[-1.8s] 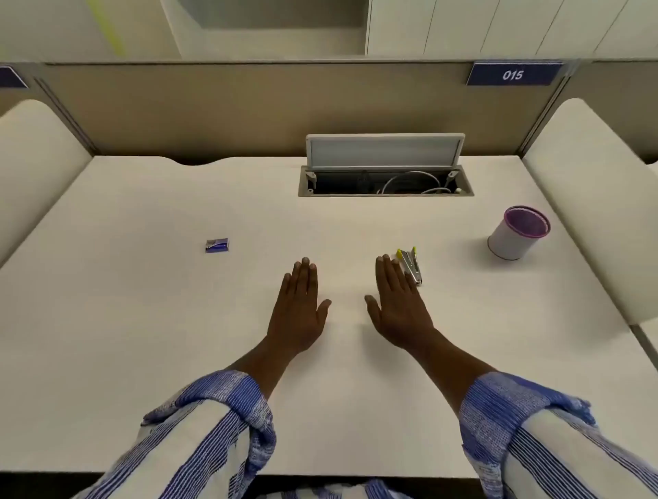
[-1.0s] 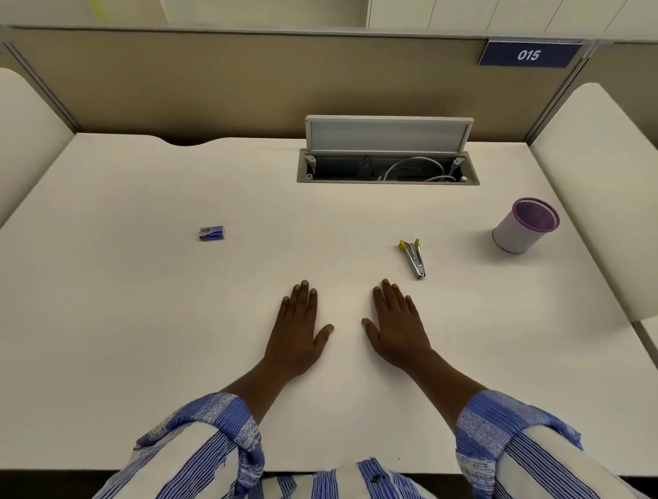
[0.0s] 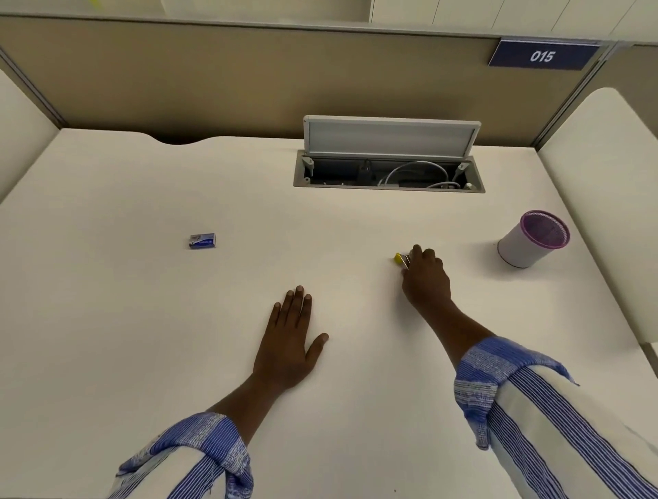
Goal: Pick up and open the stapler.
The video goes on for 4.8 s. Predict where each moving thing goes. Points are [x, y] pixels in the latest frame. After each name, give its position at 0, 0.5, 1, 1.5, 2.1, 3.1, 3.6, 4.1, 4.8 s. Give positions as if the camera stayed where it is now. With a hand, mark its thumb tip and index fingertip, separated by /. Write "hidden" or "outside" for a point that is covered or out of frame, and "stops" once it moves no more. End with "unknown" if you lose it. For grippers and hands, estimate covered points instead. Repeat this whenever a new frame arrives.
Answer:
metal stapler with yellow tips: [404, 260] [370, 288] [366, 301] [364, 311] [363, 305] [354, 292] [368, 280] [364, 307] [374, 294]
left hand: [321, 333]/[305, 297] [321, 333]/[305, 296] [321, 332]/[305, 296] [321, 332]/[306, 296] [320, 331]/[306, 296] [321, 332]/[305, 296] [323, 330]/[305, 296] [344, 260]/[359, 265] [353, 274]/[362, 281]
right hand: [407, 270]/[415, 259] [373, 277]/[352, 276] [378, 269]/[332, 283] [368, 278]/[337, 293] [367, 274]/[334, 288] [347, 297]/[350, 274] [359, 277]/[358, 271] [367, 284]/[348, 287] [363, 268]/[355, 270]

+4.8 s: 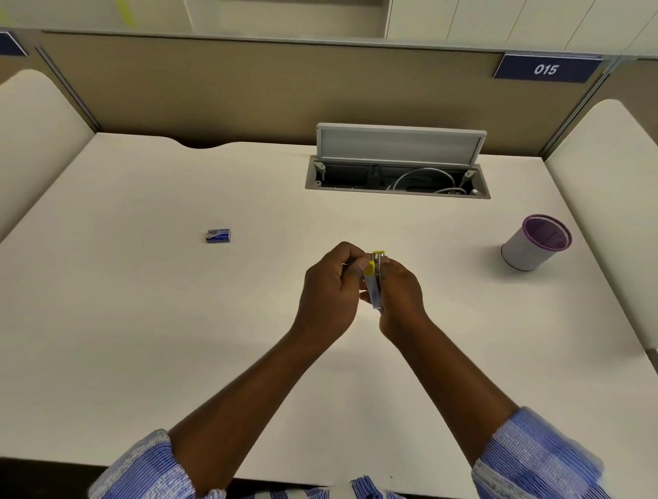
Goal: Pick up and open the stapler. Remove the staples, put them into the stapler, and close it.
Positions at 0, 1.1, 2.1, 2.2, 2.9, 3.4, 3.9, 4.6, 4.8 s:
metal stapler with yellow tips: [374, 280] [373, 290] [374, 299] [373, 300] [362, 305] stops
left hand: [356, 260]/[363, 267] [375, 348]/[377, 329] [369, 314]/[371, 296] [366, 308]/[368, 292] [354, 291]/[357, 265] [360, 289]/[357, 261] [358, 281]/[354, 257] [341, 253]/[345, 254] [345, 252]/[345, 259]
right hand: [366, 259]/[359, 262] [370, 250]/[351, 244] [370, 258]/[356, 266] [368, 263]/[351, 268] [360, 271]/[336, 263] [359, 267]/[338, 263] [355, 268]/[335, 263] [354, 275]/[334, 271] [355, 273]/[335, 275]

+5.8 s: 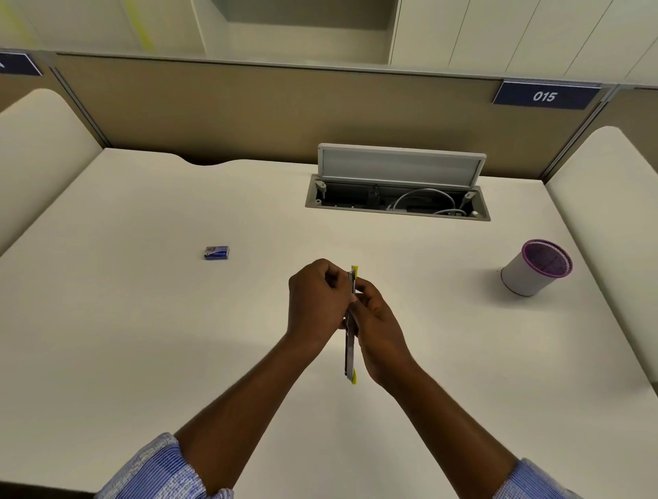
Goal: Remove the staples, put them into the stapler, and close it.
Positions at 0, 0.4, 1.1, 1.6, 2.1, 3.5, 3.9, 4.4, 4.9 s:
metal stapler with yellow tips: [351, 324] [347, 324] [349, 328] [355, 332] [360, 332] [367, 333] [348, 278] [342, 273] [340, 277]
left hand: [342, 271]/[342, 281] [346, 271]/[342, 280] [346, 286]/[343, 290] [351, 290]/[350, 291] [349, 290]/[350, 294] [329, 276]/[364, 286] [311, 261]/[363, 273] [302, 254]/[359, 261] [304, 260]/[360, 264]
right hand: [349, 296]/[339, 281] [347, 295]/[337, 280] [350, 300]/[334, 283] [355, 299]/[337, 287] [358, 298]/[338, 293] [351, 285]/[340, 306] [348, 284]/[343, 291] [345, 283]/[339, 269] [348, 284]/[339, 266]

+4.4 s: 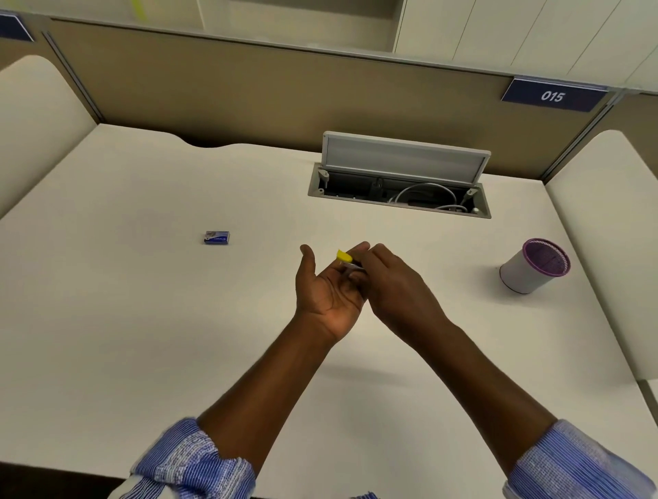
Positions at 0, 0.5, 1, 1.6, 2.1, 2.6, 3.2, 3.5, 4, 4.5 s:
metal stapler with yellow tips: [351, 262] [350, 267] [379, 263] [387, 320] [393, 325] [390, 326] [387, 327] [387, 320] [363, 274] [407, 301]
left hand: [311, 241]/[367, 251] [312, 248]/[368, 254] [315, 247]/[370, 257] [341, 276]/[360, 288] [344, 280]/[362, 293] [357, 265]/[367, 274] [379, 298]/[383, 293] [396, 318]/[389, 308] [312, 248]/[370, 263] [311, 248]/[364, 263]
right hand: [354, 272]/[348, 258] [357, 273]/[349, 255] [379, 260]/[369, 244] [381, 275]/[354, 278] [387, 279]/[380, 296] [385, 293]/[378, 293] [384, 285]/[373, 292] [381, 276]/[364, 281] [361, 283]/[358, 270] [393, 251]/[385, 258]

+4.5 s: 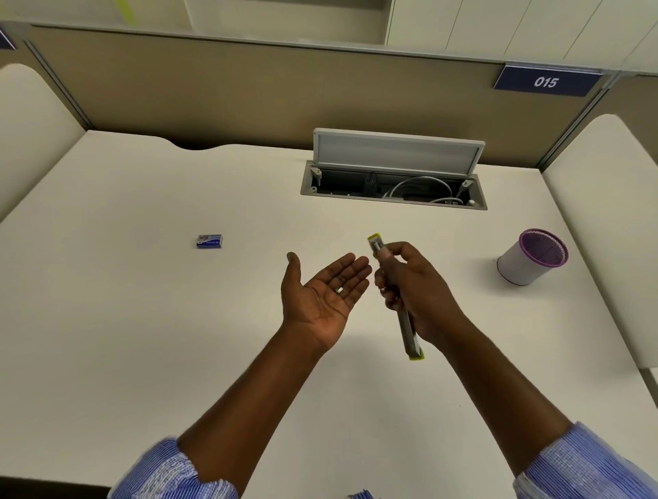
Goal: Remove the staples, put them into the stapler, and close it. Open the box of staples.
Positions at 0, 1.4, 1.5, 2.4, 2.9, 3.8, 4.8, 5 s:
metal stapler with yellow tips: [399, 300] [397, 316] [383, 309] stops
short strip of silver staples: [340, 290] [326, 306] [328, 304] [369, 297] hidden hidden hidden hidden
left hand: [300, 250]/[355, 262] [290, 262]/[338, 277] [291, 261]/[339, 275] [330, 250]/[374, 271] [369, 279]/[366, 268] [365, 304]/[351, 277] [336, 306]/[323, 277] [295, 290]/[280, 266]
right hand: [383, 250]/[375, 256] [382, 288]/[387, 287] [383, 280]/[389, 283] [376, 299]/[372, 294] [427, 289]/[431, 287] [554, 252]/[552, 250] [370, 279]/[380, 267] [326, 304]/[336, 285]

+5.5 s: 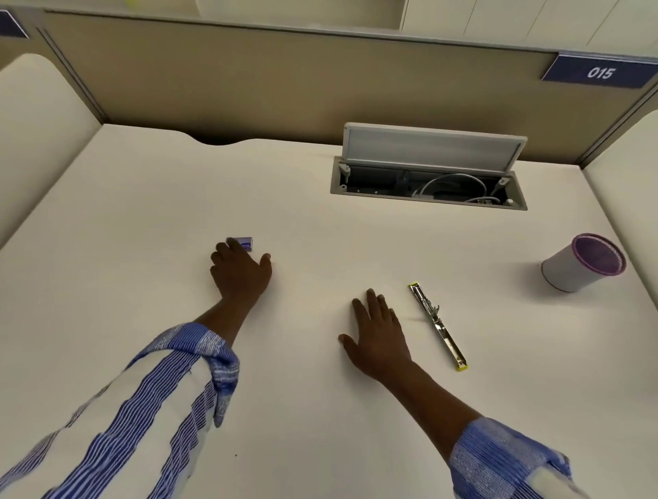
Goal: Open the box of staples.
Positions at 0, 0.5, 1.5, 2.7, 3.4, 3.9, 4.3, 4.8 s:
small blue staple box: [241, 244] [249, 245] [325, 308] [301, 314] [303, 324] [302, 327] [298, 327] [294, 325]
left hand: [266, 257]/[228, 245] [261, 249]/[234, 248] [318, 301]/[308, 304] [287, 304]/[291, 312] [287, 310]/[291, 322] [288, 314]/[292, 326] [283, 314]/[287, 324] [279, 311]/[283, 322]
right hand: [342, 332]/[358, 298] [343, 334]/[357, 296] [345, 306]/[330, 308] [326, 316]/[323, 309] [327, 325]/[328, 325] [321, 327]/[324, 325] [317, 325]/[317, 320] [323, 322]/[314, 320]

